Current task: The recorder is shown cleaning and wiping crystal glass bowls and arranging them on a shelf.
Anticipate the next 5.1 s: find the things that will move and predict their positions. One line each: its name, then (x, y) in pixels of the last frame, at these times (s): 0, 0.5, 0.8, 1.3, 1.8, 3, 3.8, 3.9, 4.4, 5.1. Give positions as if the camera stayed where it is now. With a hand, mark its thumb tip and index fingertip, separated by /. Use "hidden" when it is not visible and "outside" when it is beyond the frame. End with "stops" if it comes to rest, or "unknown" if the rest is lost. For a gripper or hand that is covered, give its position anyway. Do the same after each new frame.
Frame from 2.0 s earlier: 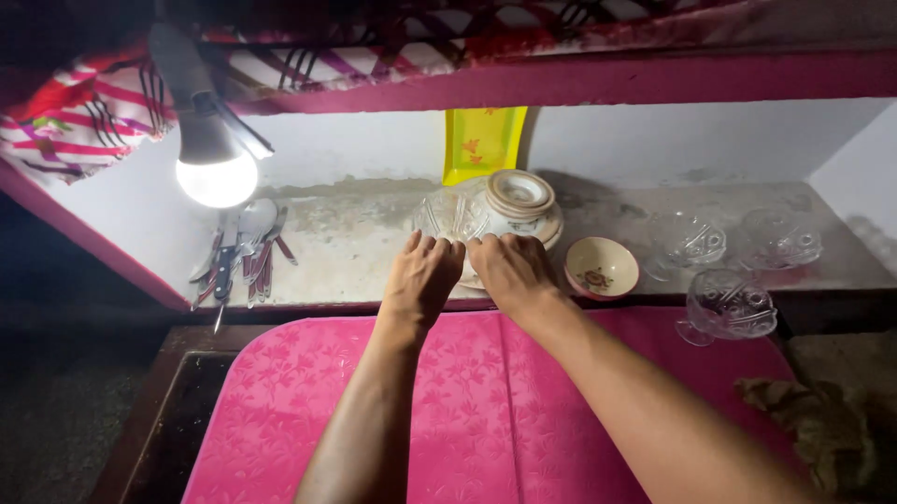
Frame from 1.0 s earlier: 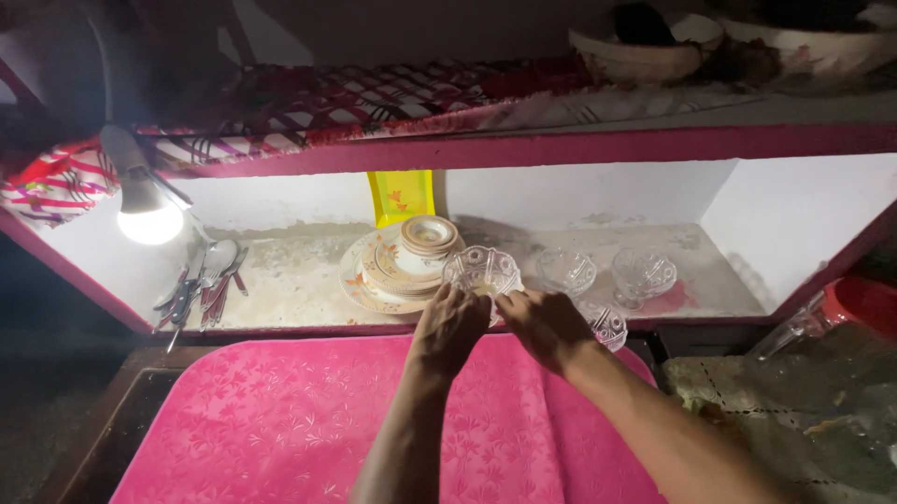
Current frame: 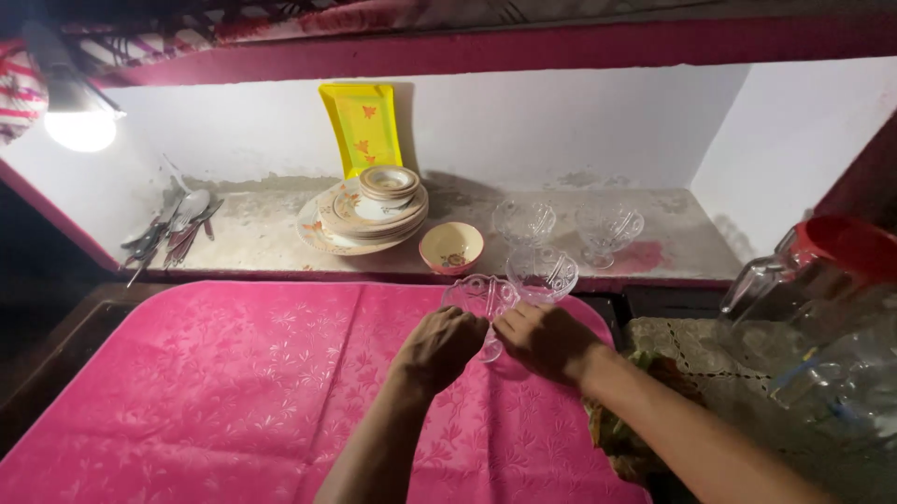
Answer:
footed crystal glass bowl: (481, 305) (492, 328) (506, 366) (537, 429) (557, 445) (576, 424) (539, 406) (538, 404) (536, 399) (502, 380)
green and orange cloth rag: (638, 417) (638, 417) (638, 417) (638, 417) (638, 417) (638, 417) (638, 417) (638, 417) (615, 404) (601, 425)
left hand: (467, 335)/(471, 333) (482, 358)/(487, 353) (510, 392)/(499, 366) (531, 413)/(539, 379) (566, 458)/(545, 425) (588, 468)/(541, 413) (584, 429)/(555, 395) (583, 426)/(555, 394) (577, 417)/(557, 397) (539, 392)/(536, 387)
right hand: (512, 340)/(508, 327) (517, 364)/(524, 354) (533, 380)/(542, 372) (571, 419)/(575, 401) (591, 448)/(596, 433) (604, 433)/(616, 422) (600, 439)/(596, 399) (594, 445)/(592, 399) (597, 424)/(597, 402) (571, 436)/(574, 419)

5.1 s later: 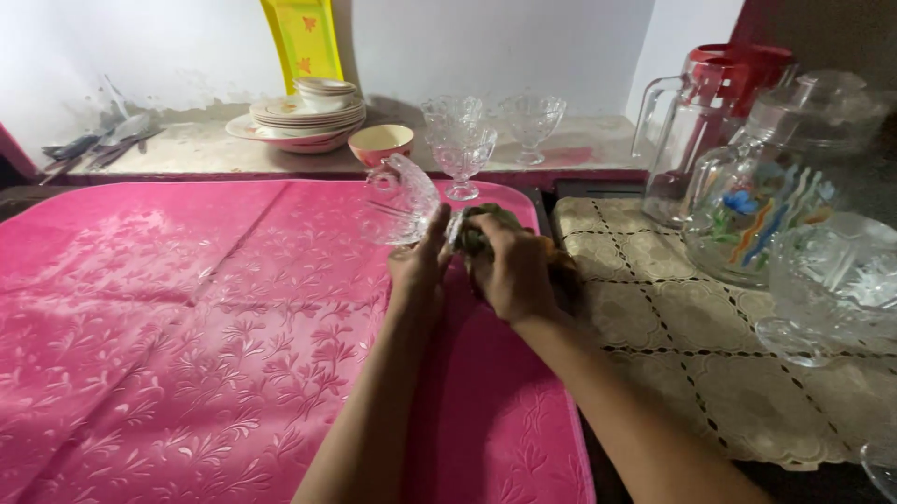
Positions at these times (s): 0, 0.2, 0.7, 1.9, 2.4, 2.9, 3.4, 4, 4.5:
footed crystal glass bowl: (404, 204) (410, 198) (399, 200) (426, 202) (427, 201) (433, 203) (446, 212) (440, 214) (429, 212)
green and orange cloth rag: (507, 245) (494, 245) (489, 248) (490, 236) (481, 239) (481, 250) (505, 253) (497, 268) (484, 263)
left hand: (442, 212)/(444, 223) (445, 211)/(448, 209) (433, 211)/(435, 226) (447, 216)/(448, 196) (417, 201)/(431, 199) (423, 211)/(436, 192) (446, 218)/(417, 201) (429, 223)/(423, 188) (424, 219)/(403, 201)
right hand: (469, 242)/(468, 213) (477, 233)/(486, 215) (464, 246)/(465, 229) (466, 245)/(475, 188) (457, 253)/(457, 229) (442, 253)/(466, 224) (465, 254)/(487, 218) (471, 254)/(472, 256) (476, 241)/(465, 220)

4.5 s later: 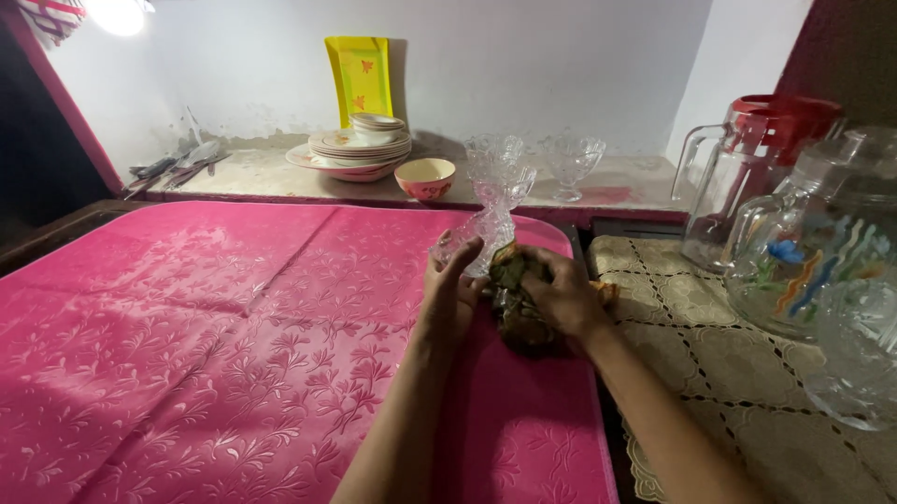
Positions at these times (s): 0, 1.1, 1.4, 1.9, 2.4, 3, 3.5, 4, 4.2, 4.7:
footed crystal glass bowl: (476, 244) (499, 267) (490, 264) (488, 260) (492, 259) (499, 270) (502, 270) (483, 264) (492, 265) (503, 271)
green and orange cloth rag: (526, 295) (543, 296) (539, 290) (533, 285) (534, 290) (536, 261) (558, 274) (562, 268) (568, 271) (568, 278)
left hand: (473, 250)/(452, 231) (497, 263)/(466, 237) (479, 248)/(458, 241) (466, 243)/(481, 227) (508, 268)/(457, 232) (510, 271)/(478, 234) (486, 263)/(484, 232) (454, 246)/(496, 240) (464, 248)/(496, 243) (483, 253)/(486, 233)
right hand: (520, 274)/(510, 253) (552, 261)/(544, 259) (536, 263)/(531, 256) (528, 253)/(546, 221) (542, 275)/(540, 272) (534, 249)/(544, 232) (567, 233)/(553, 232) (588, 235)/(571, 230) (618, 231)/(590, 234) (571, 254)/(570, 236)

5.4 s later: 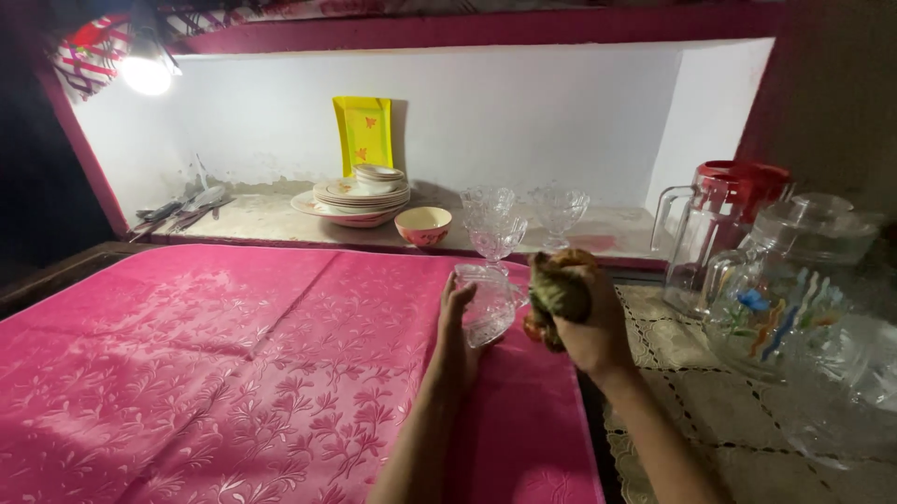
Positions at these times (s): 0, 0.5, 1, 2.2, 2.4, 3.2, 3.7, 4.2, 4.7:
footed crystal glass bowl: (486, 302) (490, 294) (472, 285) (511, 317) (516, 333) (514, 324) (538, 340) (543, 333) (548, 339)
green and orange cloth rag: (558, 294) (520, 305) (502, 292) (548, 287) (556, 288) (558, 299) (543, 288) (568, 309) (551, 285)
left hand: (468, 287)/(464, 271) (495, 292)/(472, 273) (480, 296)/(477, 279) (492, 296)/(493, 289) (490, 299)/(493, 286) (498, 307)/(501, 294) (511, 312)/(514, 298) (520, 340)/(519, 305) (541, 348)/(530, 294)
right hand: (540, 309)/(553, 269) (494, 334)/(499, 284) (482, 325)/(491, 275) (544, 304)/(537, 287) (544, 289)/(552, 254) (542, 291)/(540, 282) (538, 274)/(542, 307) (577, 275)/(572, 308) (546, 269)/(558, 307)

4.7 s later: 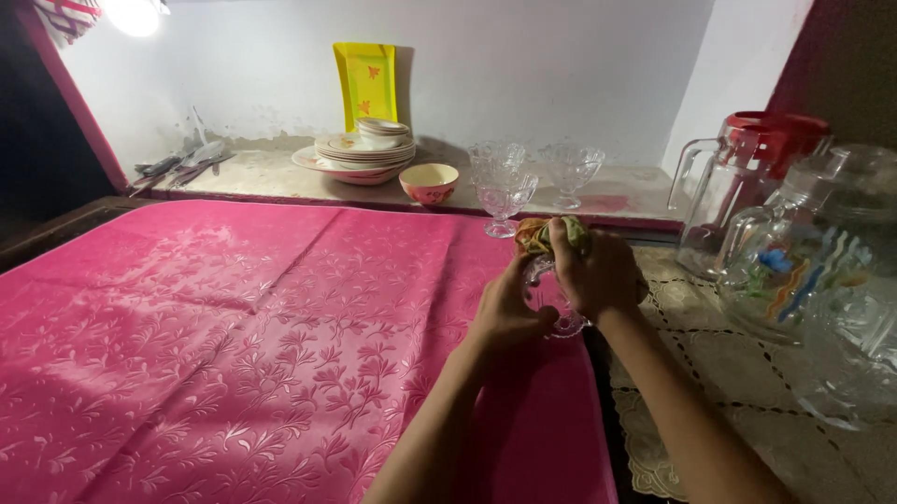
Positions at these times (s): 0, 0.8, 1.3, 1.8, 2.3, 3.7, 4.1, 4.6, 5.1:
green and orange cloth rag: (558, 242) (579, 260) (577, 243) (589, 266) (588, 250) (589, 277) (579, 254) (593, 280) (574, 252)
left hand: (545, 306)/(536, 252) (526, 292)/(528, 266) (545, 299)/(539, 280) (530, 290)/(528, 270) (553, 305)/(541, 283) (530, 291)/(528, 271) (551, 297)/(551, 256) (530, 291)/(527, 279) (537, 290)/(532, 255)
right hand: (554, 226)/(563, 265) (571, 231)/(569, 275) (580, 219)/(585, 266) (606, 240)/(594, 281) (575, 234)/(586, 262) (609, 245)/(597, 271) (578, 240)/(582, 256) (612, 242)/(600, 269) (572, 225)/(577, 261)

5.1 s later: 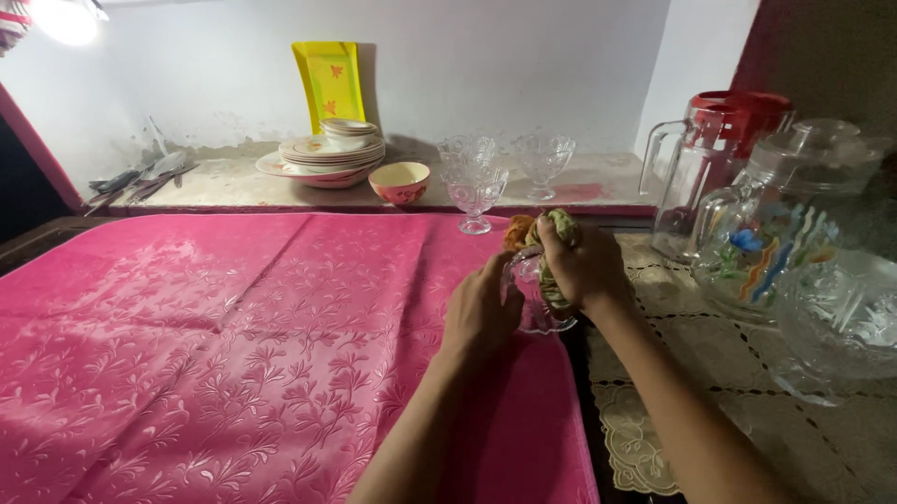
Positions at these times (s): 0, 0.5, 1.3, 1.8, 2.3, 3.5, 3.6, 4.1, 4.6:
footed crystal glass bowl: (538, 293) (538, 306) (530, 290) (549, 312) (552, 308) (489, 266) (497, 276) stops
green and orange cloth rag: (549, 248) (538, 248) (561, 270) (542, 248) (562, 269) (523, 251) (511, 271) (512, 275) (512, 280)
left hand: (514, 289)/(507, 254) (510, 290)/(507, 269) (508, 285)/(500, 284) (520, 293)/(515, 261) (536, 287)/(528, 269) (450, 244)/(463, 246) (456, 245)/(467, 248) stops
right hand: (545, 221)/(553, 256) (524, 231)/(544, 266) (555, 223)/(553, 263) (502, 258)/(533, 234) (526, 274)/(541, 237) (514, 264)/(528, 233) (513, 290)/(518, 259) (518, 285)/(520, 259) (540, 318)/(528, 295)

